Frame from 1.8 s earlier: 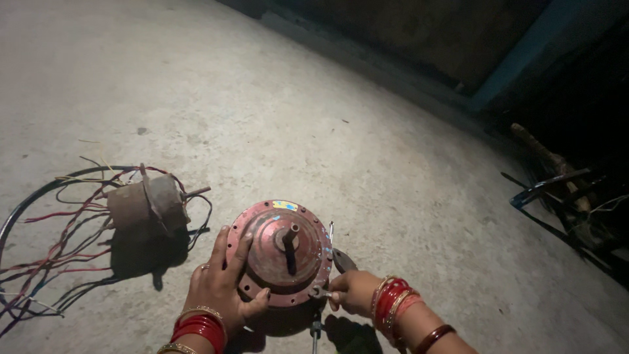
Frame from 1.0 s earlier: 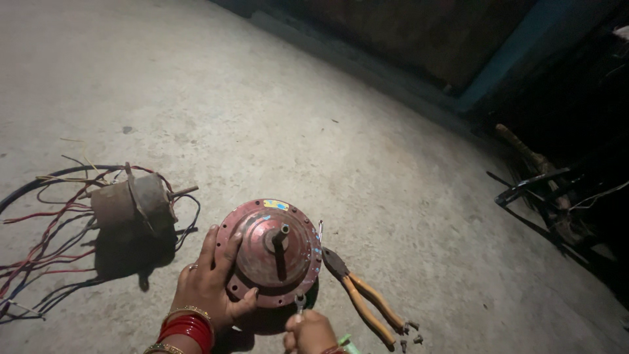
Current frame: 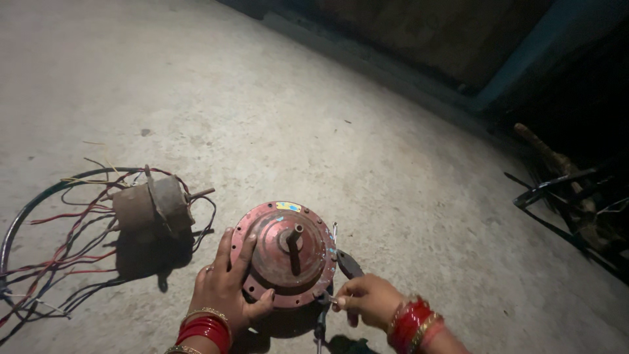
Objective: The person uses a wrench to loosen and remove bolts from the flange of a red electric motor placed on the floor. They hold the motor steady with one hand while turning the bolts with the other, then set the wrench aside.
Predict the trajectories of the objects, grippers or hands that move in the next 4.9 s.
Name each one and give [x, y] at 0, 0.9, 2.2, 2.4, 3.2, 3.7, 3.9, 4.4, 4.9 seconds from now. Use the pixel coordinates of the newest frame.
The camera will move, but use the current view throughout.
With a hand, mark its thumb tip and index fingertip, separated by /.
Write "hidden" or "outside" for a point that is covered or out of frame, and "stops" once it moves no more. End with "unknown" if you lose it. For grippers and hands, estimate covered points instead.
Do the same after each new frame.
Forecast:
small steel wrench: [332, 301] [330, 298] [337, 272] [344, 265] [348, 268] stops
left hand: [272, 295]/[251, 231] [271, 292]/[251, 228] [261, 280]/[227, 238] [266, 287]/[248, 240] [268, 280]/[239, 237] [247, 273]/[237, 235] [247, 275]/[236, 234] stops
right hand: [338, 303]/[338, 310] [335, 298]/[335, 312] [342, 279]/[330, 278] [352, 270]/[346, 271] [357, 270]/[351, 276] [355, 271]/[351, 277] [355, 270]/[354, 275] [357, 269]/[361, 283] [360, 272]/[362, 286]

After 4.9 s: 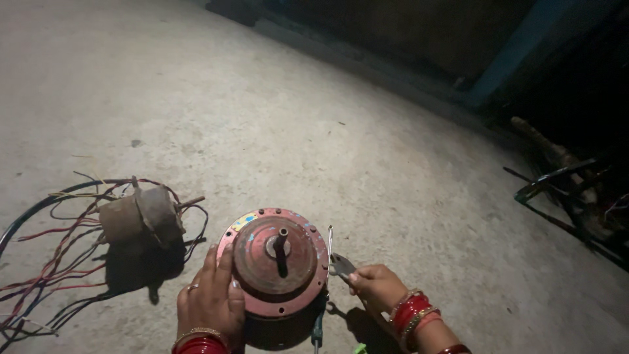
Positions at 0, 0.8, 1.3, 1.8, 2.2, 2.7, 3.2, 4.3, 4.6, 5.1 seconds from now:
left hand: [236, 289]/[224, 246] [234, 289]/[225, 245] [231, 279]/[226, 243] [221, 248]/[224, 233] [225, 249]/[226, 234] stops
right hand: [352, 277]/[355, 291] [349, 272]/[353, 286] [348, 272]/[351, 286] [346, 284]/[350, 298] [349, 284]/[353, 299] [351, 283]/[354, 298] [346, 285]/[350, 299] [351, 283]/[359, 296] [348, 280]/[353, 295] [344, 286]/[350, 304]

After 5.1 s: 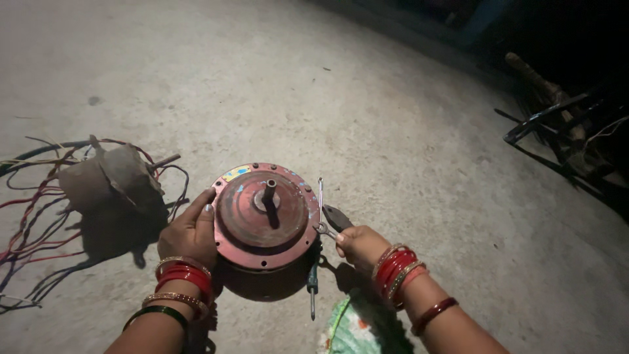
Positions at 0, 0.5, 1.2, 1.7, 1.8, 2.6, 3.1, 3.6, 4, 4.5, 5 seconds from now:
small steel wrench: [332, 234] [327, 236] [317, 242] [326, 242] [332, 233] [332, 234] [322, 240] [335, 252] [337, 264] stops
right hand: [334, 237]/[341, 253] [330, 239]/[332, 254] [319, 249]/[314, 258] [334, 248]/[328, 246] [337, 239]/[331, 244] [342, 238]/[334, 245] [331, 246]/[324, 254] [343, 264]/[344, 246] [392, 268]/[389, 255] [413, 276]/[410, 265] [415, 267]/[419, 264]

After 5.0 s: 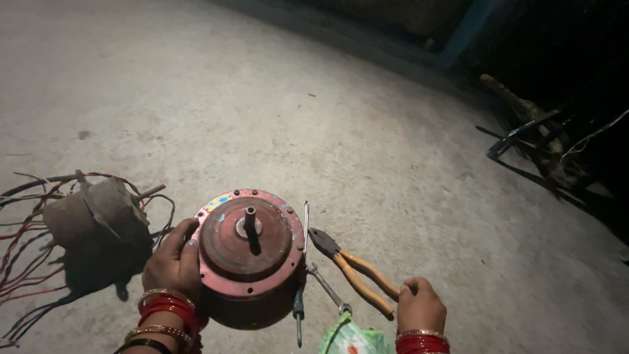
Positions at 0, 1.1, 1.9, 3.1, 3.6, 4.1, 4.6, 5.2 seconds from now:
right hand: [405, 286]/[409, 283] [300, 269]/[300, 258] [301, 267]/[301, 256] [303, 273]/[299, 260] [296, 269]/[301, 259] [295, 273]/[300, 248] [293, 272]/[300, 248] [292, 266]/[299, 255]

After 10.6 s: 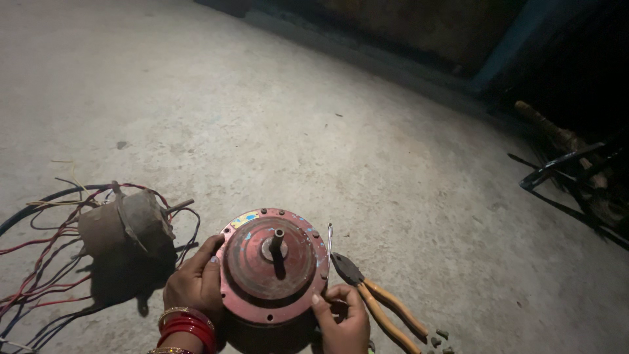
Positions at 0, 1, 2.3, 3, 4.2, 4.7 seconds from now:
small steel wrench: hidden hidden [343, 328] [345, 315] [338, 310] [330, 310]
right hand: [315, 296]/[326, 292] [340, 306]/[345, 298] [363, 353]/[373, 345] [358, 345]/[370, 336] [352, 318]/[344, 324] [337, 322]/[336, 335]

